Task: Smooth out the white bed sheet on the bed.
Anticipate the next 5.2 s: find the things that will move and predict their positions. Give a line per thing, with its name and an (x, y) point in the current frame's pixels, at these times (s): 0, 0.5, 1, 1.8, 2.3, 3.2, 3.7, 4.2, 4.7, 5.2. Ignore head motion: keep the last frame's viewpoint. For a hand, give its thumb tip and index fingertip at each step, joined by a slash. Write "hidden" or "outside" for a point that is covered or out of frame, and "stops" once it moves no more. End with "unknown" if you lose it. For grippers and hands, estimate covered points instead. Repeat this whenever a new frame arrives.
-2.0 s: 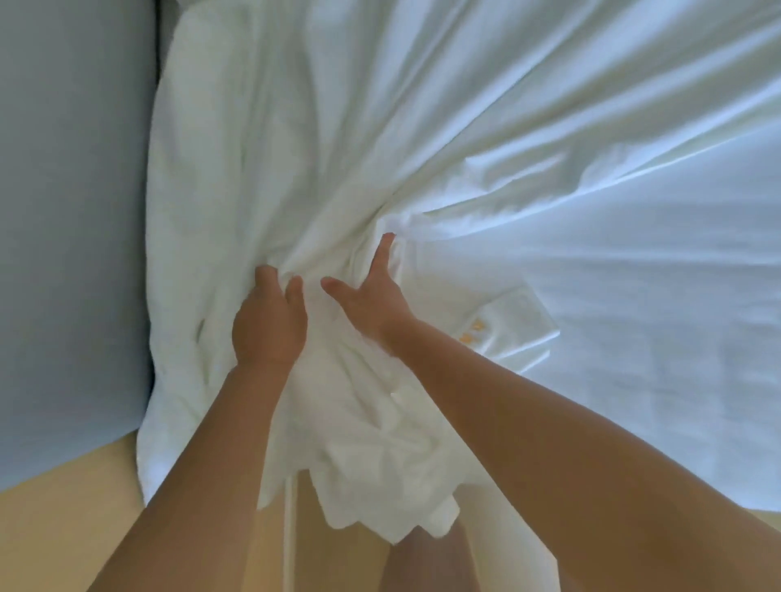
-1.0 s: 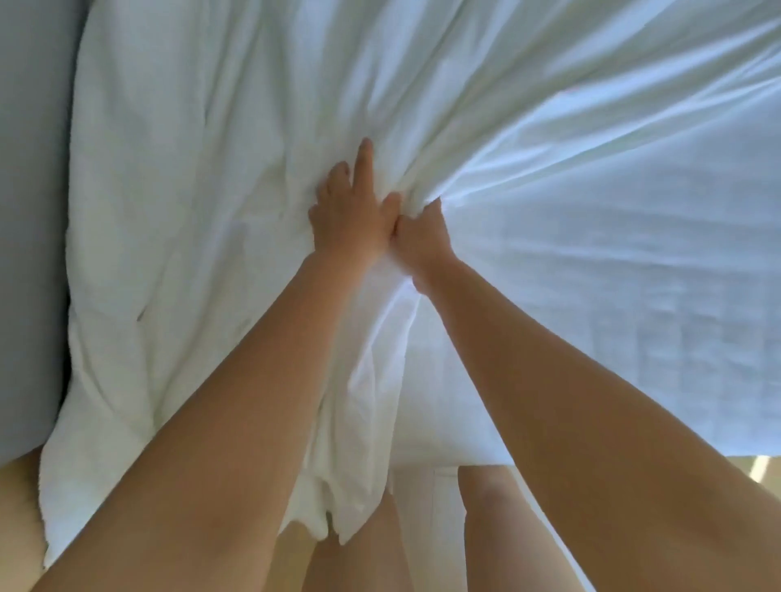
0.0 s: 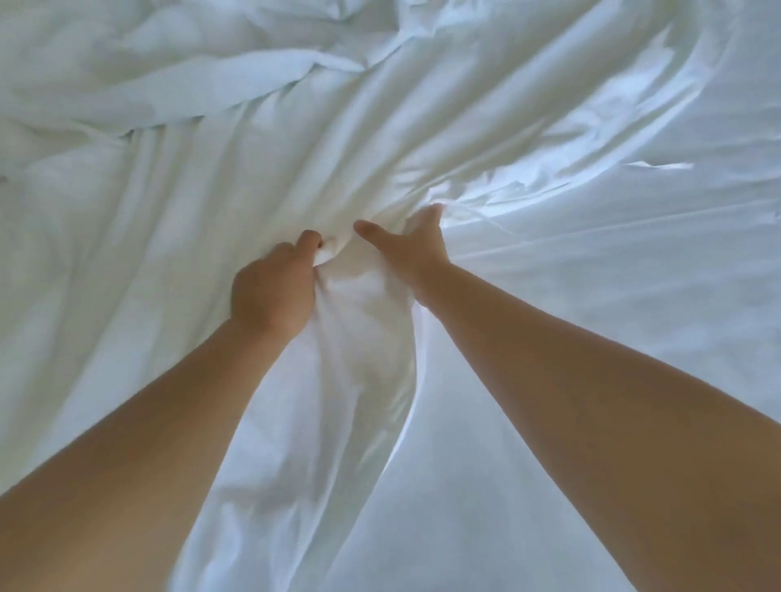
thin white bed sheet: (330, 195) (84, 185) (45, 221) outside hidden hidden hidden hidden hidden hidden
left hand: (303, 259)/(311, 236) (109, 241)/(110, 221) (116, 219)/(93, 197) outside unknown
right hand: (352, 211)/(428, 205) (115, 197)/(187, 149) (112, 236)/(175, 180) outside unknown

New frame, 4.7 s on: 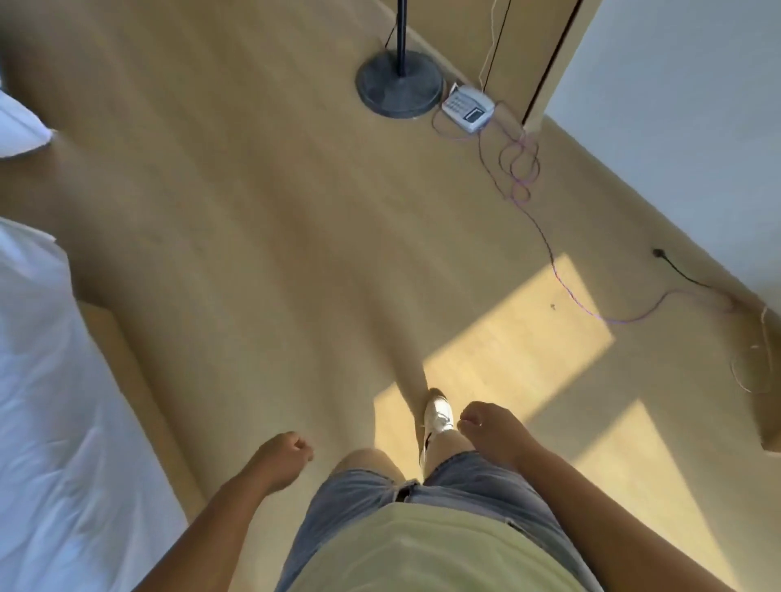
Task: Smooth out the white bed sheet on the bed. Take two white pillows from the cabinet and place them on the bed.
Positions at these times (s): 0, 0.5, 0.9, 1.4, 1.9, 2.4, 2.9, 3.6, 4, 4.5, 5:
left hand: (311, 447)/(309, 449) (256, 190)/(257, 200) (200, 48)/(200, 64) outside outside outside outside outside outside outside outside
right hand: (462, 418)/(462, 427) (354, 151)/(359, 160) (275, 15)/(275, 14) outside outside outside outside outside outside outside outside

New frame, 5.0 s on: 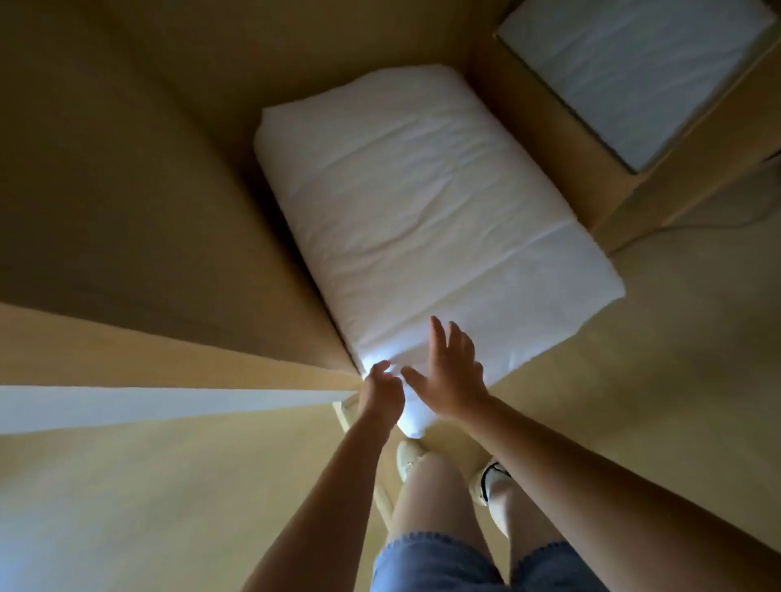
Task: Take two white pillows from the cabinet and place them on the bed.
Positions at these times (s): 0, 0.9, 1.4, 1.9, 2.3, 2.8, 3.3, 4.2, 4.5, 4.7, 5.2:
white padded quilt: (433, 226) (441, 275) (408, 232) (433, 246) (418, 254) (451, 329) outside outside outside outside outside
left hand: (393, 381)/(391, 365) (377, 366)/(386, 377) (413, 292)/(387, 344) (377, 201)/(299, 240) (363, 216)/(322, 261) (441, 367)/(423, 398) outside outside outside outside outside
right hand: (402, 363)/(434, 314) (394, 374)/(422, 323) (480, 298)/(473, 271) (461, 183)/(541, 144) (441, 196)/(473, 187) (494, 307)/(500, 289) outside/(605, 588) outside outside outside outside

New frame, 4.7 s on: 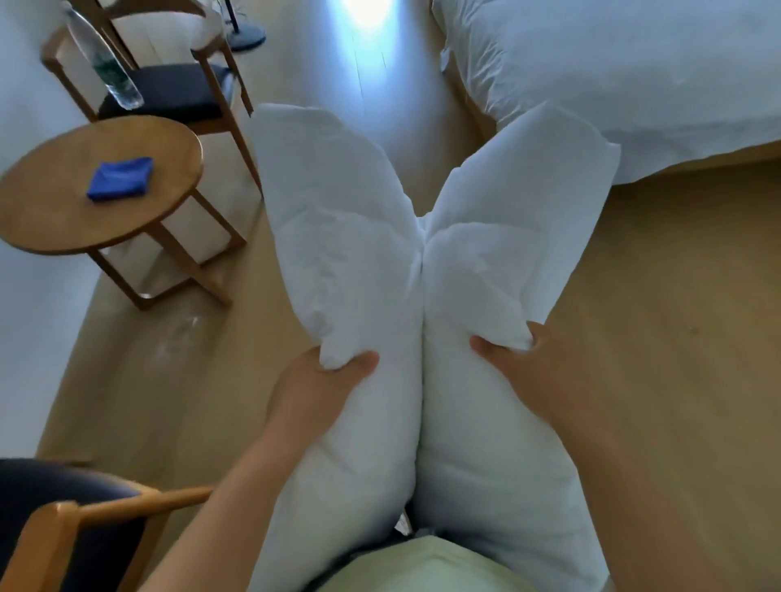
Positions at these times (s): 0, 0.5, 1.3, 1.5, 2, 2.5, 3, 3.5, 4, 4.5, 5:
white padded quilt: (422, 342) (394, 189) (398, 58) (399, 25) outside outside outside outside outside outside outside
left hand: (375, 344)/(365, 344) (376, 56)/(366, 73) outside outside outside outside outside outside outside outside outside
right hand: (470, 332)/(499, 334) (435, 54)/(448, 64) outside outside outside outside outside outside outside outside outside

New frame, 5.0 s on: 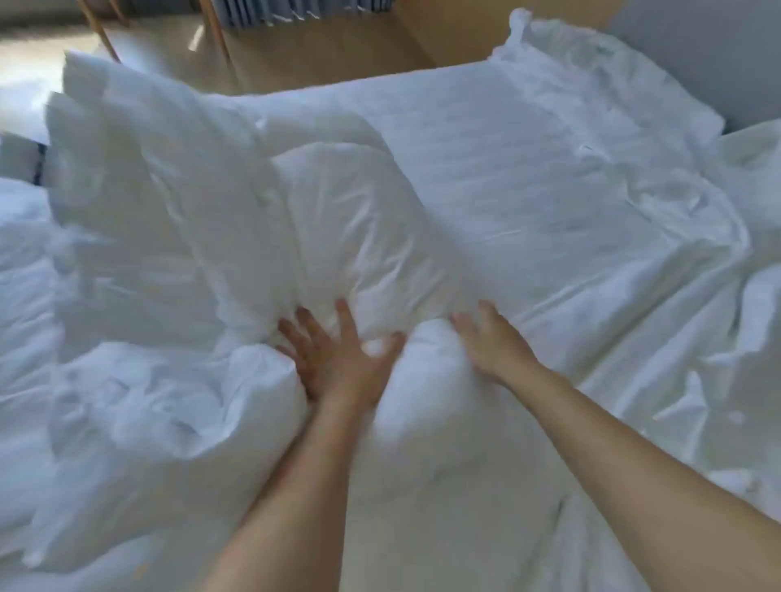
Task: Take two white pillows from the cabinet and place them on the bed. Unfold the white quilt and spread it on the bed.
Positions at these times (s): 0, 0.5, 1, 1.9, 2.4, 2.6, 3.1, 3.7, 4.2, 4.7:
thin white bed sheet: (696, 317) (696, 317) (605, 503) (773, 394) outside outside outside outside (681, 118) (681, 118)
white padded quilt: (256, 293) (218, 339) (218, 339) (218, 339) (218, 339) (218, 339) (218, 339) (218, 339) (218, 339) (147, 322)
left hand: (398, 332)/(335, 297) outside/(201, 581) outside outside outside outside outside outside (467, 430)/(427, 409) (175, 446)/(145, 504)
right hand: (453, 313)/(475, 308) outside/(367, 570) outside outside outside outside outside outside (578, 437)/(536, 363) (344, 472)/(297, 389)

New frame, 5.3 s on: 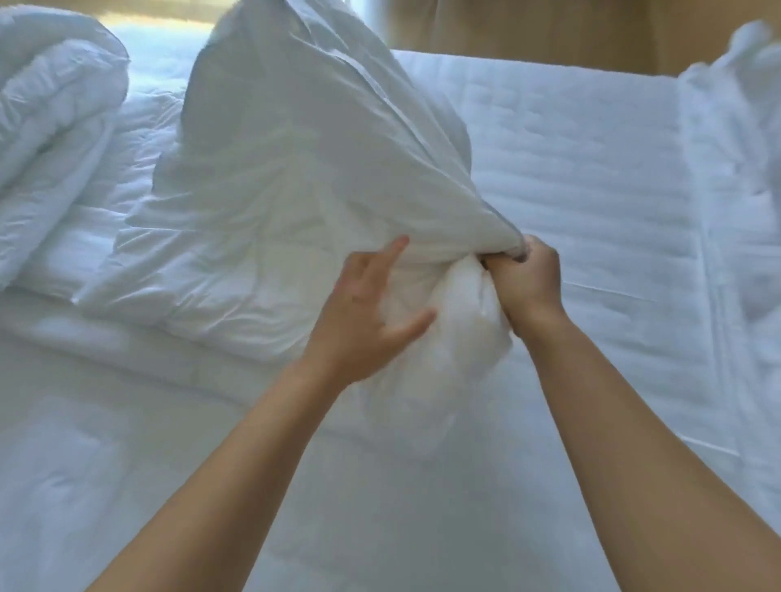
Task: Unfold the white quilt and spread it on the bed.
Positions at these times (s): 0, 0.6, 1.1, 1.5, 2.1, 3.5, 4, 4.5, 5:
white padded quilt: (281, 220) (530, 292) (475, 269) (445, 297) (445, 297) (445, 297) (445, 297) (445, 297) (20, 160)
left hand: (430, 314)/(403, 238) (557, 310)/(558, 210) (588, 256)/(582, 272) (531, 416)/(509, 354) outside outside outside outside outside
right hand: (489, 247)/(500, 263) (634, 353)/(691, 303) (593, 289)/(598, 282) (614, 400)/(655, 343) outside outside outside outside outside/(57, 187)

